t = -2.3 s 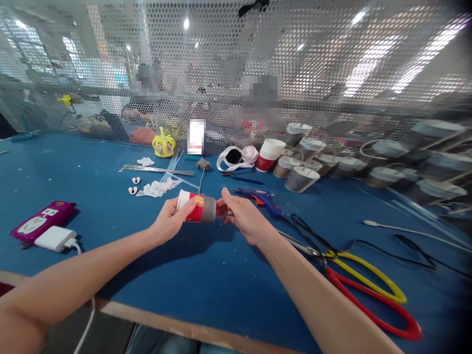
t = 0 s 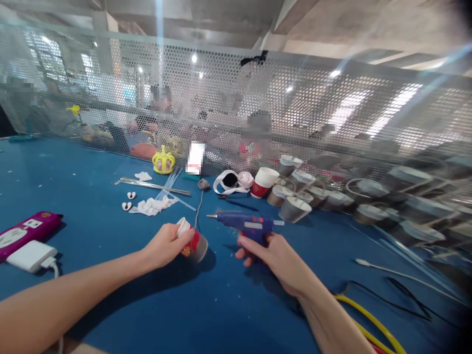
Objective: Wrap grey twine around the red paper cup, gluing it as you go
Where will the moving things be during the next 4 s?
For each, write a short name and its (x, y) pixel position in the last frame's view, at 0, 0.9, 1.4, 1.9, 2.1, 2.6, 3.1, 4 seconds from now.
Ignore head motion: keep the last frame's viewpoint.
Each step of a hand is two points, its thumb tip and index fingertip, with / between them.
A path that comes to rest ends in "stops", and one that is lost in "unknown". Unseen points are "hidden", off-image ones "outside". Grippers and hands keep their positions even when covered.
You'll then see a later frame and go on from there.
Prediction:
blue hot glue gun: (248, 226) (239, 254) (238, 254) (236, 258) (235, 259) (235, 262) (232, 264) (231, 266)
right hand: (239, 236)/(239, 242) (227, 262)/(248, 286) (227, 263)/(240, 273) (225, 264)/(238, 277) (225, 266)/(237, 278) (224, 267)/(232, 277) (225, 271)/(227, 275) (225, 273)/(228, 280)

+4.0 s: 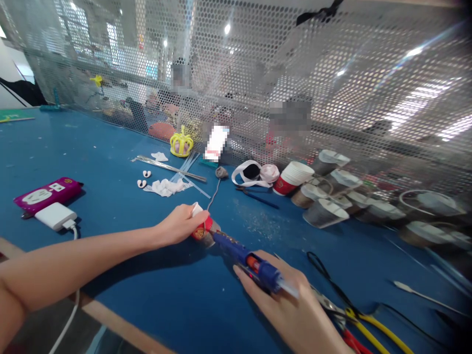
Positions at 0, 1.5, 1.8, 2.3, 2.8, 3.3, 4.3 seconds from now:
blue hot glue gun: (249, 263) (257, 255) (256, 259) (261, 248) (262, 247) (261, 248) (245, 267)
right hand: (240, 267)/(242, 275) (240, 258)/(256, 276) (240, 262)/(254, 279) (247, 252)/(252, 275) (243, 253)/(267, 287) (246, 254)/(261, 281) (237, 271)/(242, 283)

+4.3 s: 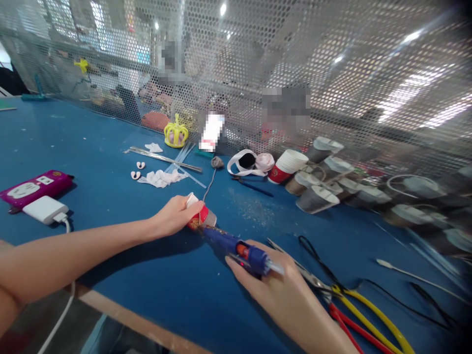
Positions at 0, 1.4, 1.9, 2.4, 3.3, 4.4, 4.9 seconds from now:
red paper cup partly wrapped in twine: (201, 214) (203, 216) (206, 224) (205, 228) (206, 235) stops
blue hot glue gun: (239, 251) (266, 206) (273, 215) stops
grey twine: (214, 174) (214, 174) (214, 177) (232, 183) (229, 183) (219, 184) (219, 185)
left hand: (203, 202)/(195, 218) (204, 205)/(195, 221) (208, 220)/(200, 235) (209, 209)/(201, 223) (212, 214)/(197, 229) (208, 226)/(187, 241) (206, 228)/(189, 242)
right hand: (232, 256)/(236, 266) (270, 205)/(274, 216) (206, 194)/(201, 204) (241, 194)/(235, 205) (243, 193)/(238, 207) (222, 203)/(220, 216) (221, 203)/(220, 218)

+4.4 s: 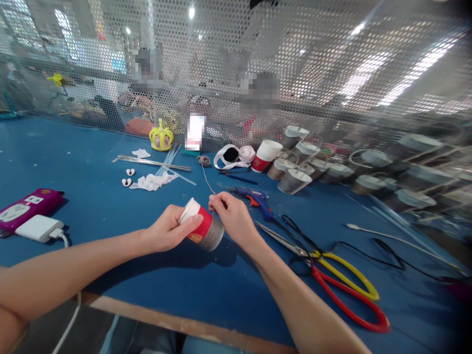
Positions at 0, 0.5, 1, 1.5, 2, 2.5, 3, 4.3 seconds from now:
red paper cup partly wrapped in twine: (203, 226) (202, 224) (203, 226) (196, 206) (194, 212) (197, 223) (194, 217) (188, 213)
blue hot glue gun: (255, 199) (255, 199) (255, 199) (255, 199) (255, 199) (255, 199) (254, 198) (236, 220)
left hand: (200, 218)/(184, 234) (198, 219)/(186, 235) (200, 222)/(188, 239) (193, 198)/(196, 211) (196, 189)/(202, 205) (207, 214)/(195, 224) (200, 206)/(196, 218) (195, 201)/(197, 211)
right hand: (211, 196)/(211, 208) (210, 196)/(211, 209) (206, 202)/(210, 215) (217, 187)/(202, 206) (201, 220)/(201, 200) (214, 209)/(191, 206) (263, 189)/(262, 188) (224, 229)/(233, 243)

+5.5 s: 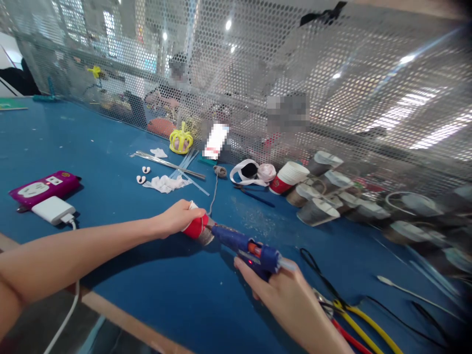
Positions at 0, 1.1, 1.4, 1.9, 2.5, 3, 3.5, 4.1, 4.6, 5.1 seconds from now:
left hand: (208, 214)/(205, 225) (208, 213)/(206, 227) (208, 212)/(203, 225) (209, 213)/(202, 226) (209, 213)/(203, 227) (208, 216)/(198, 227) (208, 217)/(196, 230) (208, 218)/(199, 230) stops
right hand: (240, 252)/(240, 266) (239, 257)/(240, 268) (239, 255)/(239, 270) (239, 256)/(251, 285) (239, 258)/(246, 276) (240, 260)/(242, 272) (245, 252)/(250, 269) (244, 263)/(250, 285) (242, 258)/(248, 278) (241, 259)/(246, 275)

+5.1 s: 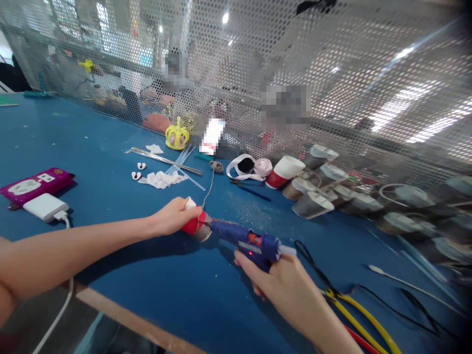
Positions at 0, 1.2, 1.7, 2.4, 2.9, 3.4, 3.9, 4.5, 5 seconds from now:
red paper cup partly wrapped in twine: (196, 221) (198, 221) (200, 219) (203, 226) (200, 223) (204, 233) (207, 238) stops
blue hot glue gun: (249, 241) (260, 232) (280, 210) (296, 230) stops
grey twine: (213, 178) (213, 178) (213, 178) (214, 180) (230, 180) (226, 182) (220, 186) (218, 186) (214, 187)
left hand: (203, 210)/(197, 225) (202, 209)/(191, 222) (203, 213)/(189, 225) (204, 222)/(188, 232) (208, 210)/(201, 217) (211, 222)/(199, 232) (212, 230)/(197, 242) (208, 233)/(192, 244) (206, 235)/(187, 244)
right hand: (236, 251)/(240, 267) (242, 242)/(246, 254) (270, 213)/(273, 224) (209, 192)/(199, 200) (238, 194)/(233, 204) (234, 196)/(230, 207) (224, 201)/(222, 213) (220, 205)/(217, 217) (210, 212)/(213, 225)

